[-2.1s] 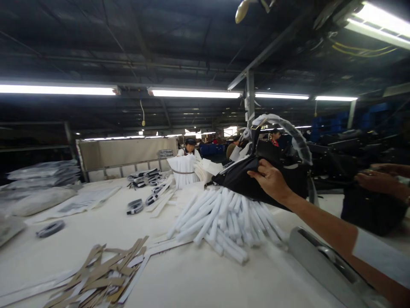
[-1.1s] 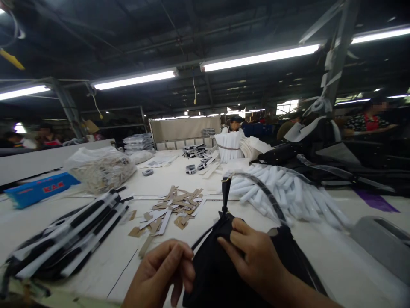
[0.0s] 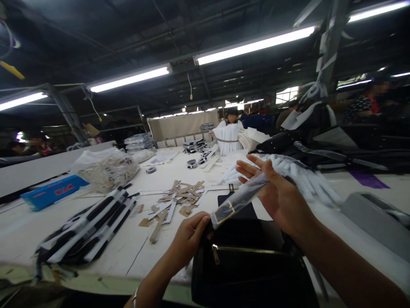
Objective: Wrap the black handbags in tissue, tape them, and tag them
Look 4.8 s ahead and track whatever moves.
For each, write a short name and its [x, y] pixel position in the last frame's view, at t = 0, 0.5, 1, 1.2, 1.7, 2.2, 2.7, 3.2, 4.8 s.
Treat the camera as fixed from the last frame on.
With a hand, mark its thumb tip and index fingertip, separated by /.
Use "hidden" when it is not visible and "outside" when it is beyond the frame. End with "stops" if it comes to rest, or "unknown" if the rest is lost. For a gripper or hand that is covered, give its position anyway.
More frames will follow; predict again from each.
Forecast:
black handbag: [250, 265] [254, 269] [250, 264] [252, 266] [249, 267] [246, 230] [244, 234] [239, 234] [239, 234]
left hand: [211, 217]/[213, 234] [232, 207]/[230, 186] [214, 204]/[202, 180] [223, 197]/[215, 176] [197, 197]/[192, 209] [213, 193]/[207, 181] [229, 262]/[234, 235] [227, 253]/[246, 243] unknown
right hand: [269, 157]/[248, 156] [263, 160]/[242, 158] [299, 207]/[303, 184] [272, 201]/[272, 182] [278, 203]/[270, 209] [265, 196]/[264, 181] [275, 256]/[253, 237] [270, 247]/[247, 234] [223, 163]/[224, 161]

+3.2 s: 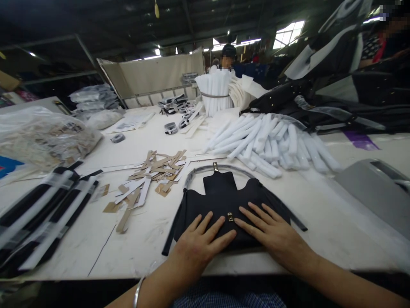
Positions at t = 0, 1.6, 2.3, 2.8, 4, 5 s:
white tissue sheet: hidden [221, 115] [215, 101] [227, 189] [237, 200] [227, 205]
right hand: [261, 230]/[236, 220] [210, 128]/[211, 125] [217, 102]/[216, 106] [277, 193]/[254, 195] [250, 223]/[221, 209] [252, 234]/[223, 222]

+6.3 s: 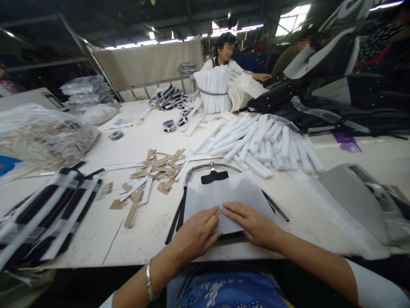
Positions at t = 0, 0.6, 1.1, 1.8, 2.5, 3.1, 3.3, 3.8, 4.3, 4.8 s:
white tissue sheet: [227, 203] [226, 206] [226, 206] [226, 206] [227, 207] [228, 212] [229, 213] [227, 214] [226, 221] [225, 213]
left hand: [220, 234]/[221, 221] [218, 237]/[225, 222] [219, 237]/[225, 222] [220, 236]/[226, 222] [223, 235]/[226, 220] [226, 237]/[227, 220] [225, 230]/[226, 220] [213, 236]/[223, 217] [208, 235]/[218, 223] [209, 195]/[211, 191]
right hand: [247, 228]/[223, 211] [234, 225]/[223, 214] [235, 223]/[224, 214] [234, 224]/[227, 219] [239, 225]/[233, 224] [229, 224]/[222, 210] [230, 223]/[221, 210] [237, 228]/[222, 209] [239, 230]/[223, 208] [236, 196]/[229, 191]

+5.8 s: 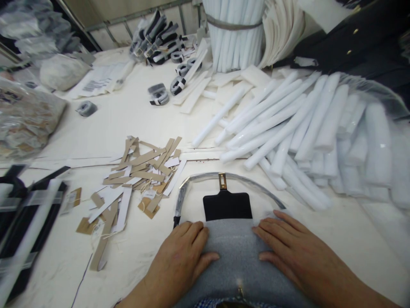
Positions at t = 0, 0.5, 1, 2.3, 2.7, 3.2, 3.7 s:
black handbag: [237, 265] [237, 266] [236, 262] [245, 272] [241, 284] [240, 280] [238, 285]
white tissue sheet: [237, 261] [239, 275] [237, 265] [246, 305] stops
left hand: [218, 256]/[210, 236] [214, 261]/[207, 259] [213, 241]/[210, 233] outside/[242, 271] outside/[238, 272] outside/[234, 290] outside
right hand: [263, 251]/[254, 234] [272, 250]/[261, 244] [256, 231]/[244, 224] [226, 195]/[226, 179] [246, 304]/[228, 296] [249, 306]/[231, 297] [239, 304]/[236, 296]

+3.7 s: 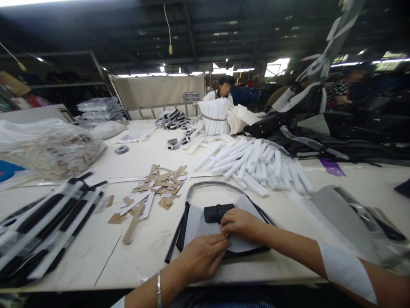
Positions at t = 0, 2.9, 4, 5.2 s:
white rectangular foam pad: hidden [224, 174] [222, 233] [222, 232]
left hand: [224, 254]/[234, 249] [218, 257]/[232, 246] [213, 262]/[229, 247] [225, 252]/[234, 234]
right hand: [224, 234]/[223, 236] [255, 176]/[239, 170] [245, 248]/[228, 242] [268, 245]/[263, 243]

